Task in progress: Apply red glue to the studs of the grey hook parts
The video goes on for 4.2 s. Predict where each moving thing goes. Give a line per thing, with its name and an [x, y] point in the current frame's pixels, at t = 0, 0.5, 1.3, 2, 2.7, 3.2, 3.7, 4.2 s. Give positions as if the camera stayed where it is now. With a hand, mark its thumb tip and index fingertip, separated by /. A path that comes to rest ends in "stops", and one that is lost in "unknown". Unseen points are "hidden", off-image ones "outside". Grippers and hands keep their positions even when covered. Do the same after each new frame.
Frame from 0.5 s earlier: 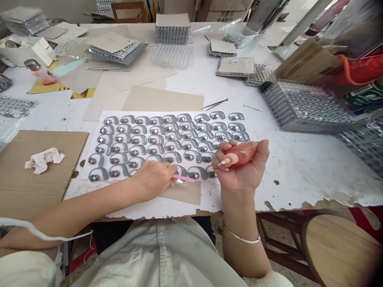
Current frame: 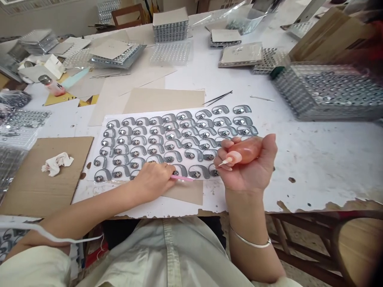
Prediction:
red glue squeeze bottle: [244, 151] [245, 149] [203, 162] [185, 168] [182, 169] [182, 169] [182, 169] [185, 168]
pink tweezers: [180, 178] [155, 158] [164, 208] [165, 211] [166, 212] [167, 212] [166, 212] [163, 211]
left hand: [172, 177]/[171, 173] [164, 162]/[175, 152] [166, 193]/[170, 188] stops
right hand: [278, 134]/[239, 144] [292, 134]/[241, 149] [206, 160]/[201, 155] [179, 168]/[179, 161] [172, 168]/[177, 163] [172, 168]/[176, 162] [172, 169]/[176, 163] [175, 166]/[179, 162]

